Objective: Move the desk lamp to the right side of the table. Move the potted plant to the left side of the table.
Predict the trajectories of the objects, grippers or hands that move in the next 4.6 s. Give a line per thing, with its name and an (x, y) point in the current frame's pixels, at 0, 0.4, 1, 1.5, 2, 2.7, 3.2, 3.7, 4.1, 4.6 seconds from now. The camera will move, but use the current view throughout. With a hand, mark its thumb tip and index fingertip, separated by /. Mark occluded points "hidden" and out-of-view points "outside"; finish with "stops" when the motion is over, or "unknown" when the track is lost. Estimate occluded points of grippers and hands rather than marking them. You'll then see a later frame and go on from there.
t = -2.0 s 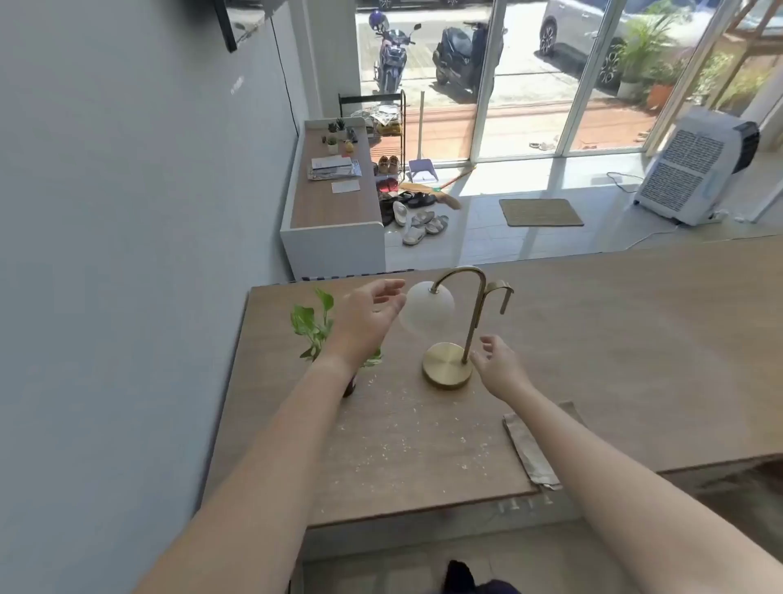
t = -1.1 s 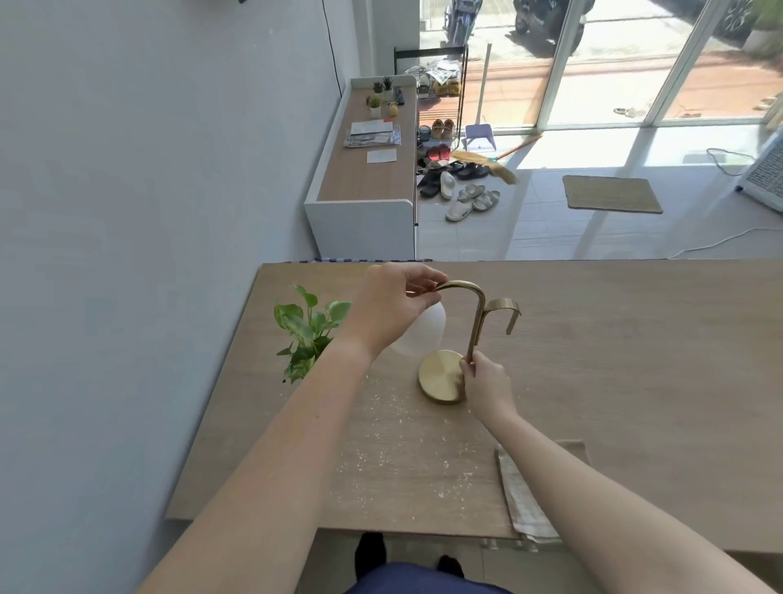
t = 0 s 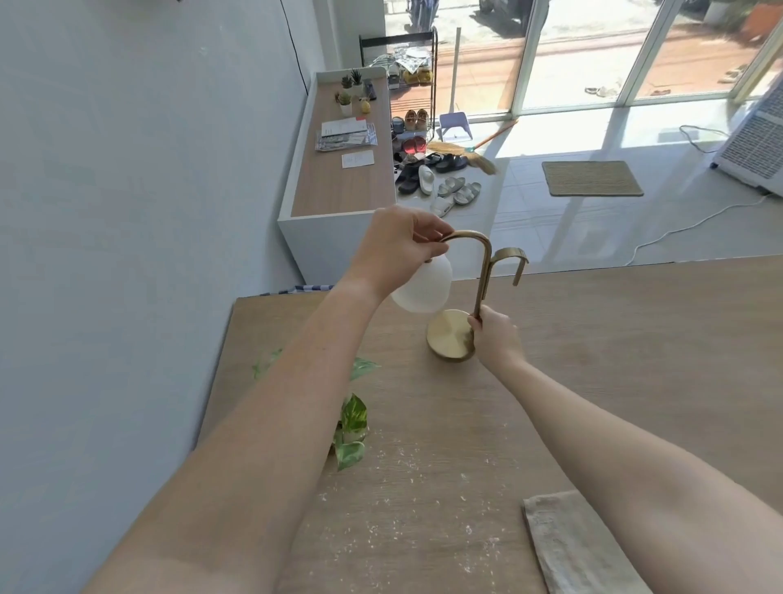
brass desk lamp with white shade: (482, 285) (477, 260) (477, 267) stops
green plant in black pot: (345, 424) (345, 424) (345, 424) (345, 424) (345, 424) (345, 424) (345, 424) (320, 410) (313, 372) (321, 323)
left hand: (439, 250)/(446, 234) (437, 223)/(443, 208) (442, 229)/(448, 215) (428, 228)/(428, 218) (350, 310)/(349, 297) (211, 432)/(238, 421) (259, 437)/(287, 432) (259, 435)/(290, 426) (245, 407)/(291, 397) (261, 344)/(305, 347)
right hand: (475, 317)/(475, 328) (471, 292)/(470, 301) (468, 299)/(468, 309) (474, 312)/(476, 314) (447, 362)/(444, 358) (368, 438)/(362, 424) (358, 431)/(346, 430) (353, 432)/(349, 422) (345, 402)/(335, 398) (356, 346)/(343, 348)

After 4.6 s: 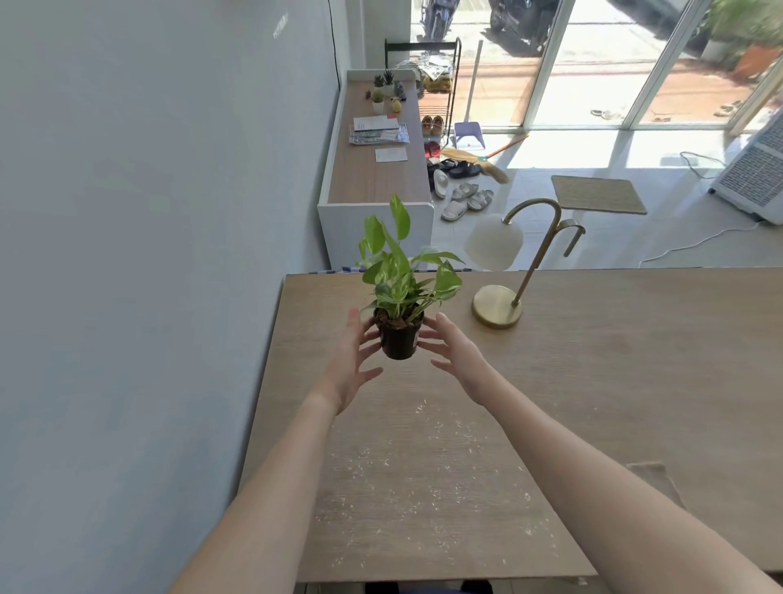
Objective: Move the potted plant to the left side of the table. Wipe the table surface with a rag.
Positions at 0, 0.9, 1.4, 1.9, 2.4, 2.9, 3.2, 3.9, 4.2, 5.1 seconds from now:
green plant in black pot: (399, 294) (395, 264) (397, 272) stops
folded beige rag: (657, 483) (657, 483) (657, 483) (657, 483) (657, 483) (648, 520) (652, 523) (657, 455) (631, 465) (572, 391)
left hand: (356, 305)/(384, 315) (366, 265)/(385, 278) (370, 267)/(381, 283) (363, 300)/(369, 305) (343, 433)/(336, 411) (310, 492)/(302, 465) (310, 491)/(304, 461) stops
right hand: (438, 315)/(417, 319) (418, 289)/(412, 284) (421, 305)/(414, 296) (437, 322)/(431, 303) (548, 425)/(534, 400) (609, 507)/(596, 473) (608, 520)/(597, 477) (613, 427)/(621, 402) (593, 454)/(584, 420) (536, 371)/(538, 350)

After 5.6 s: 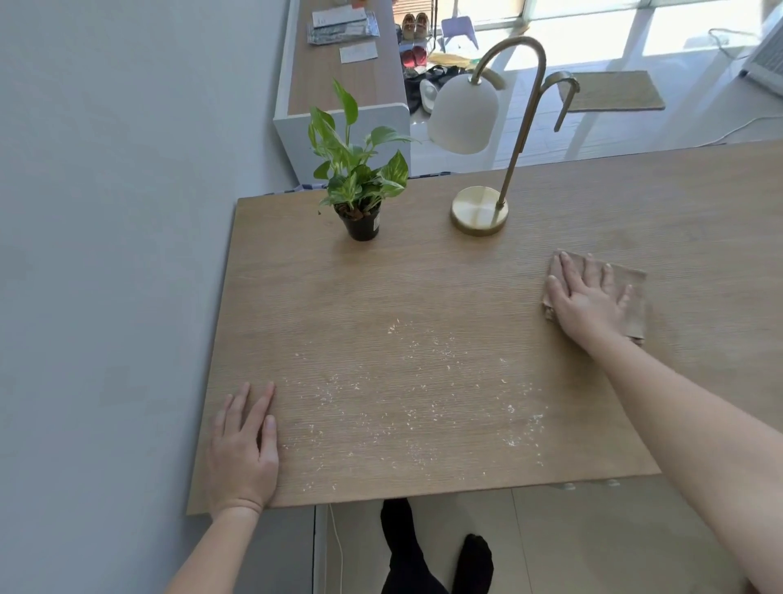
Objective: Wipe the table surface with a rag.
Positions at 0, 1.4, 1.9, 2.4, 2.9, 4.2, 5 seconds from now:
folded beige rag: (596, 298) (557, 280) (580, 301) (586, 340) (587, 370) (621, 444) (589, 397)
right hand: (548, 277)/(559, 254) (519, 261)/(520, 242) (541, 280)/(536, 262) (544, 316)/(534, 294) (538, 348)/(542, 318) (577, 441)/(567, 398) (542, 378)/(541, 343)

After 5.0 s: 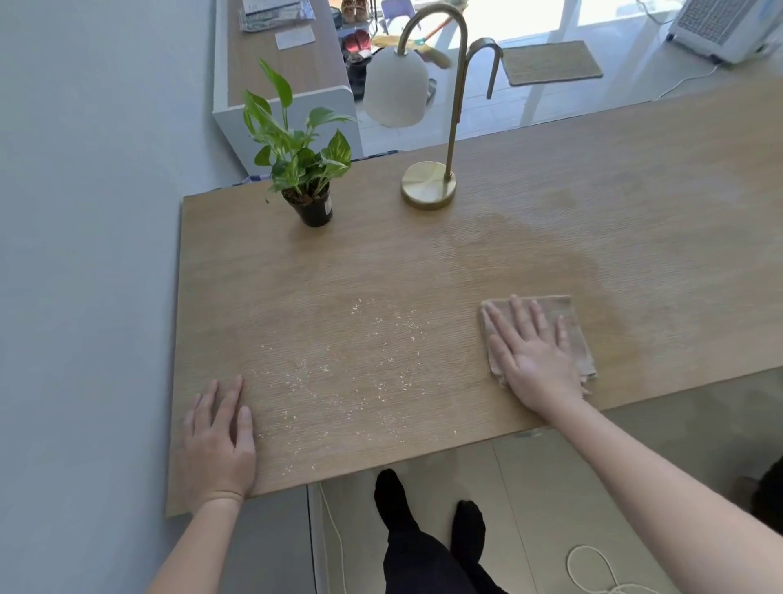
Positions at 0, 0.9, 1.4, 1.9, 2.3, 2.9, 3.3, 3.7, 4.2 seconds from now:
folded beige rag: (537, 344) (490, 283) (479, 278) (468, 326) (469, 298) (456, 314) (417, 312) (405, 281) (388, 257)
right hand: (497, 335)/(494, 303) (450, 272)/(452, 248) (438, 270)/(438, 245) (435, 321)/(446, 288) (439, 278)/(470, 258) (418, 300)/(419, 271) (379, 314)/(365, 290) (366, 275)/(362, 250) (349, 251)/(347, 229)

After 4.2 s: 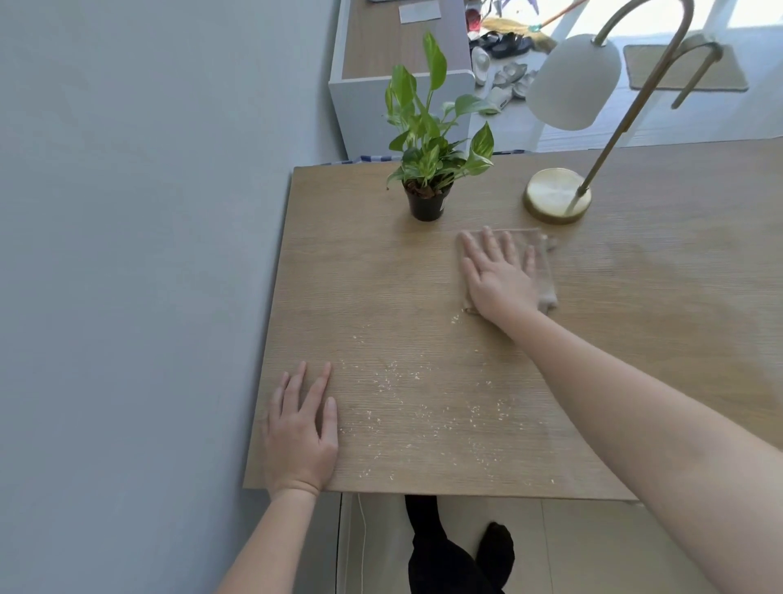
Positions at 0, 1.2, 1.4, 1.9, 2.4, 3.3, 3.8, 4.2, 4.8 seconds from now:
folded beige rag: (507, 271) (589, 386) (643, 342) (643, 420) (622, 433) (502, 391) (521, 363) (579, 391) (545, 385)
right hand: (466, 257)/(465, 231) (543, 391)/(524, 354) (592, 320)/(590, 287) (592, 399)/(584, 359) (571, 417)/(562, 376) (457, 382)/(456, 342) (476, 349)/(479, 313) (533, 379)/(521, 345) (499, 378)/(484, 346)

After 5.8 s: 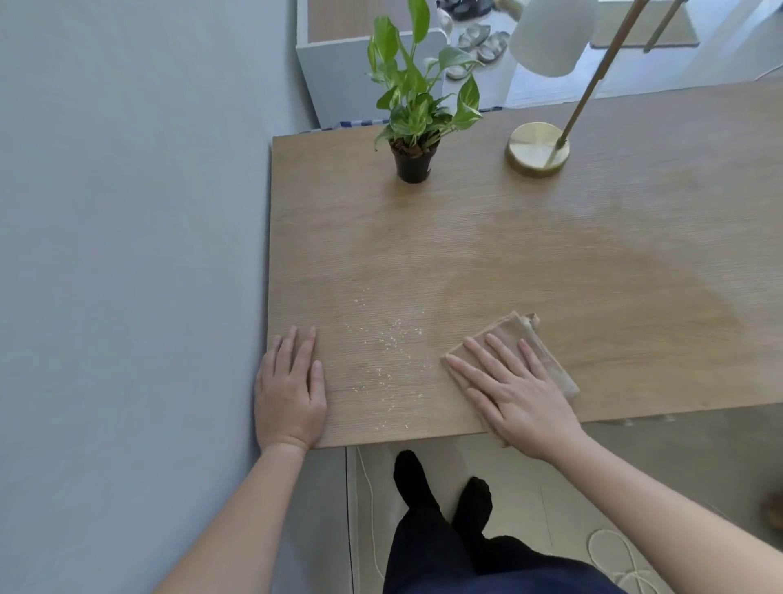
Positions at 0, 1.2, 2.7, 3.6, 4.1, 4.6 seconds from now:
folded beige rag: (510, 375) (507, 281) (397, 296) (472, 298) (460, 361) (532, 353)
right hand: (471, 389)/(455, 352) (467, 280)/(456, 253) (358, 302)/(342, 278) (430, 293)/(423, 263) (419, 367)/(399, 338) (490, 345)/(479, 312)

